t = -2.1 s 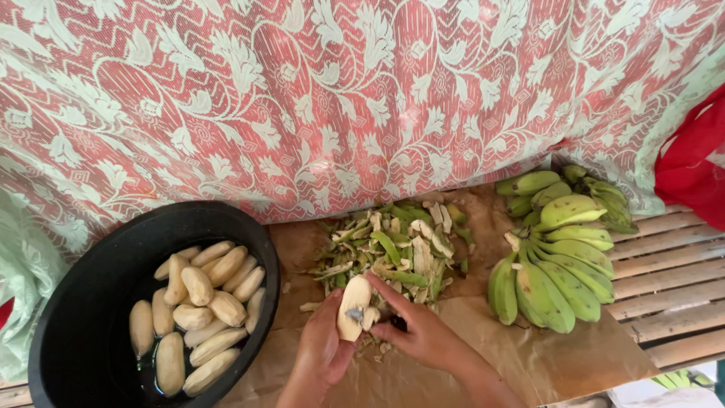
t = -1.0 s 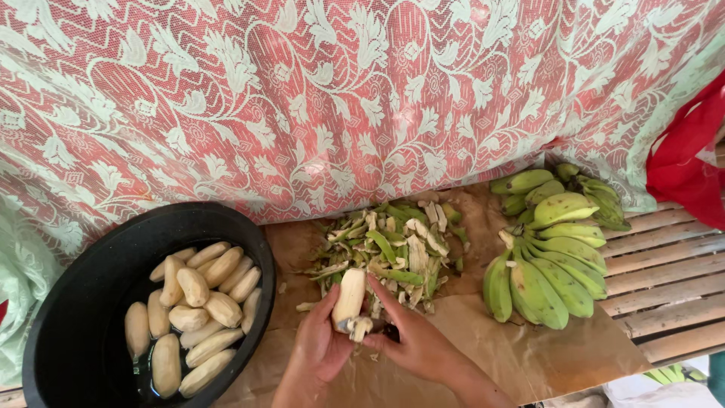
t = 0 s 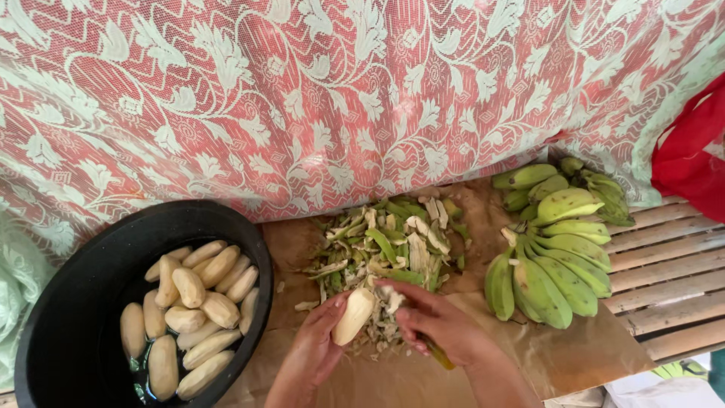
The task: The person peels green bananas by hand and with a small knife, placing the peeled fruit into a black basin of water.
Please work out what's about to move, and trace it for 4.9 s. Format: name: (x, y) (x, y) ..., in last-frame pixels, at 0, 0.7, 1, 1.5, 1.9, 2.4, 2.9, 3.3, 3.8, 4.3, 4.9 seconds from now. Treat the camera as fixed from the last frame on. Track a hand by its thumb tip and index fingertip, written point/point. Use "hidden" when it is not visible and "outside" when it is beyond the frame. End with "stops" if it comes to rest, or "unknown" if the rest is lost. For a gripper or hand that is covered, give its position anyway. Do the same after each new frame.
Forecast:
small knife with yellow handle: (410, 321) (388, 316) (392, 310) (386, 312) (399, 284) (385, 294) (397, 279) (381, 259) (482, 248) (537, 254) (504, 267)
peeled banana: (353, 316) (348, 322) (348, 324) (351, 327) (347, 319) (346, 305) (334, 294) (231, 272) stops
single cooking banana: (500, 287) (500, 287) (500, 287) (500, 287) (500, 287) (500, 287) (500, 287) (500, 287) (498, 276) (496, 266) (367, 214)
left hand: (337, 300)/(356, 296) (340, 301)/(355, 300) (339, 305)/(354, 305) (342, 304)/(354, 307) (329, 297)/(355, 303) (338, 297)/(349, 275) (327, 289)/(337, 273) (351, 253)/(312, 218) (375, 241)/(373, 237) (502, 290)/(483, 251) (355, 212)/(365, 211)
right hand: (398, 315)/(380, 285) (378, 334)/(369, 285) (377, 323)/(367, 290) (376, 324)/(361, 293) (388, 294)/(385, 267) (375, 309)/(388, 256) (383, 288)/(394, 246) (375, 268)/(390, 215) (472, 261)/(500, 215) (520, 282)/(557, 231) (485, 249)/(492, 221)

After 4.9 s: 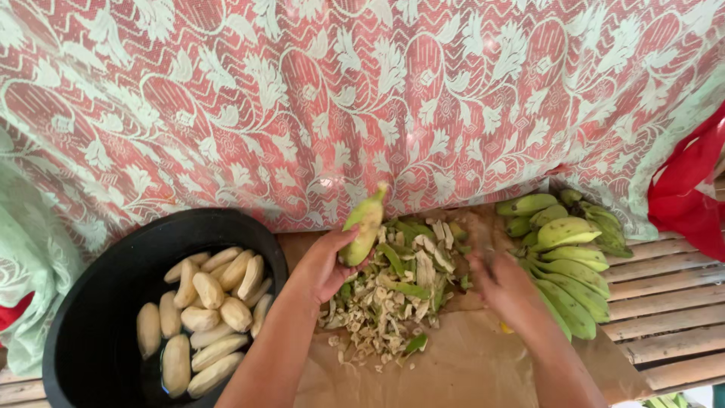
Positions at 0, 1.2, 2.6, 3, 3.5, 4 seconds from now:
small knife with yellow handle: (492, 283) (366, 262) (384, 234) (362, 254) (363, 255) (404, 275)
single cooking banana: (364, 228) (337, 251) (329, 228) (343, 229) (343, 236) (338, 238)
left hand: (353, 227)/(363, 227) (347, 269)/(332, 238) (320, 227)/(331, 223) (335, 229)/(352, 230) (336, 237)/(348, 237) (326, 237)/(340, 227)
right hand: (473, 266)/(480, 240) (351, 259)/(353, 244) (372, 237)/(393, 214) (350, 266)/(372, 218) (357, 266)/(369, 231) (391, 236)/(394, 238)

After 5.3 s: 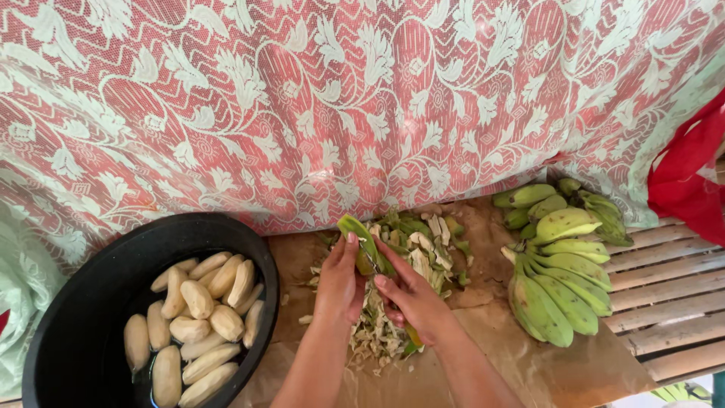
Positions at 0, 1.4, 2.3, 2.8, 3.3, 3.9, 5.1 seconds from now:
small knife with yellow handle: (389, 294) (406, 291) (408, 288) (408, 290) (436, 276) (377, 290) (400, 301)
single cooking banana: (361, 244) (372, 257) (366, 257) (367, 254) (334, 252) (346, 259) (356, 263)
left hand: (350, 237)/(360, 226) (372, 255)/(372, 235) (363, 257)/(361, 237) (371, 263)/(356, 234) (316, 250)/(329, 228) (331, 260)/(340, 240) (349, 267)/(350, 245)
right hand: (377, 282)/(377, 246) (392, 276)/(387, 246) (397, 269)/(390, 244) (397, 257)/(390, 240) (408, 246)/(428, 218) (369, 299)/(368, 259) (385, 278)/(375, 253)

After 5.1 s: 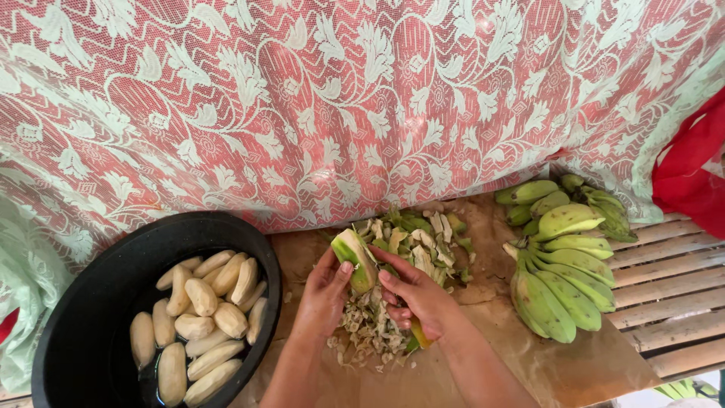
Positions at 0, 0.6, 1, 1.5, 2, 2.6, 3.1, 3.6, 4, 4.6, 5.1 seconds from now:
small knife with yellow handle: (399, 297) (400, 295) (412, 274) (376, 284) (376, 290) (396, 292) (411, 291) (411, 299) (414, 304) (403, 289) (392, 285)
single cooking banana: (355, 260) (362, 265) (335, 251) (342, 255) (346, 254) (354, 255) (363, 259) (368, 264) (367, 268) (355, 263) (343, 255)
left hand: (348, 263)/(349, 242) (364, 277)/(356, 245) (322, 249)/(331, 235) (327, 252)/(344, 243) (334, 253)/(345, 240) (351, 258)/(351, 243) (357, 262)/(352, 241) (370, 276)/(357, 249) (358, 277)/(357, 249) (351, 274)/(346, 247) (326, 260)/(334, 239)
right hand: (383, 274)/(373, 250) (383, 275)/(377, 250) (385, 256)/(405, 227) (362, 291)/(368, 248) (373, 296)/(372, 257) (387, 284)/(381, 256) (400, 276)/(388, 254) (400, 270)/(387, 254) (406, 277)/(383, 260) (384, 274)/(380, 240) (378, 264)/(381, 233)

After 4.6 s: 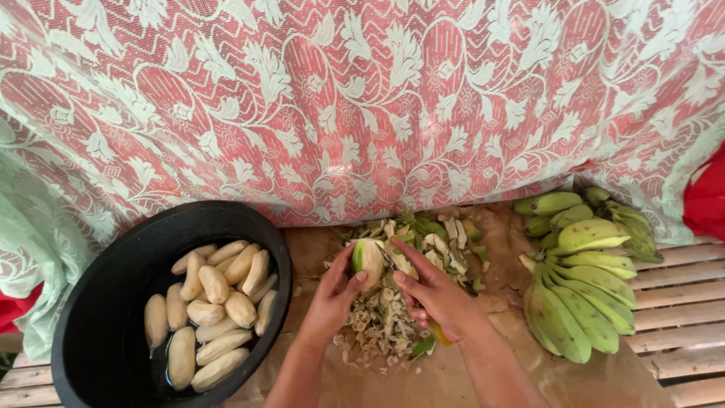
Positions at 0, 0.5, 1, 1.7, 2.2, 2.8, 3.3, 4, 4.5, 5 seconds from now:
small knife with yellow handle: (415, 295) (404, 289) (378, 278) (404, 297) (403, 304) (408, 294) (404, 295) (403, 298) (441, 273) (385, 283)
single cooking banana: (367, 264) (355, 255) (347, 249) (354, 252) (366, 263) (362, 251) (359, 251) (365, 255) (362, 253) (368, 249)
left hand: (363, 274)/(359, 247) (339, 258)/(348, 239) (334, 257)/(337, 238) (336, 254)/(346, 233) (354, 268)/(356, 245) (360, 252)/(362, 238) (358, 251)/(362, 238) (375, 261)/(366, 241) (353, 248)/(363, 238) (354, 247)/(371, 240)
right hand: (396, 277)/(395, 243) (391, 267)/(396, 236) (373, 287)/(374, 252) (395, 279)/(385, 261) (393, 280)/(389, 264) (393, 268)/(388, 251) (394, 279)/(394, 264) (392, 284)/(394, 265) (430, 245)/(425, 252) (380, 295)/(392, 247)

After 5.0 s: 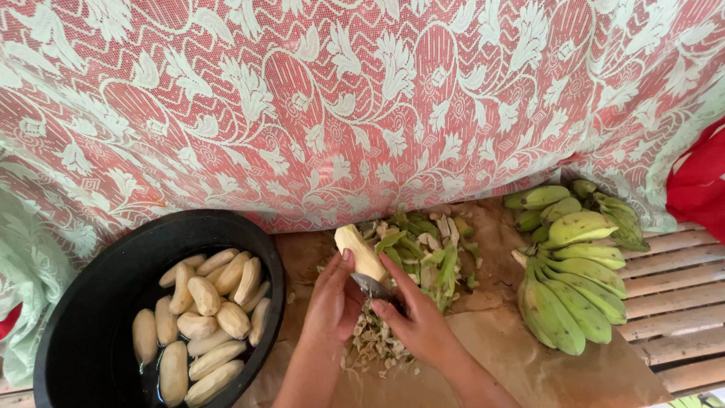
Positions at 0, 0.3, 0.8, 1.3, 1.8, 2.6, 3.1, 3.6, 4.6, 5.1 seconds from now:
small knife with yellow handle: (378, 290) (384, 292) (411, 299) (393, 295) (396, 306) (398, 300) (398, 307) (382, 291) (388, 295) (391, 293)
single cooking banana: (359, 254) (361, 258) (360, 263) (364, 264) (360, 268) (365, 267) (364, 271) (349, 262) (357, 265) (368, 271)
left hand: (345, 253)/(361, 245) (346, 258)/(362, 248) (348, 263)/(356, 249) (357, 269)/(362, 250) (355, 270)/(358, 252) (373, 280)/(359, 256) (371, 285)/(354, 258) (335, 268)/(340, 244) (360, 273)/(346, 249) (365, 275)/(366, 258)
right hand: (375, 302)/(384, 252) (379, 303)/(381, 261) (401, 287)/(392, 261) (382, 298)/(380, 264) (384, 303)/(377, 270) (388, 289)/(380, 263) (393, 286)/(379, 267) (379, 303)/(387, 260) (379, 293)/(377, 265) (387, 297)/(386, 270)

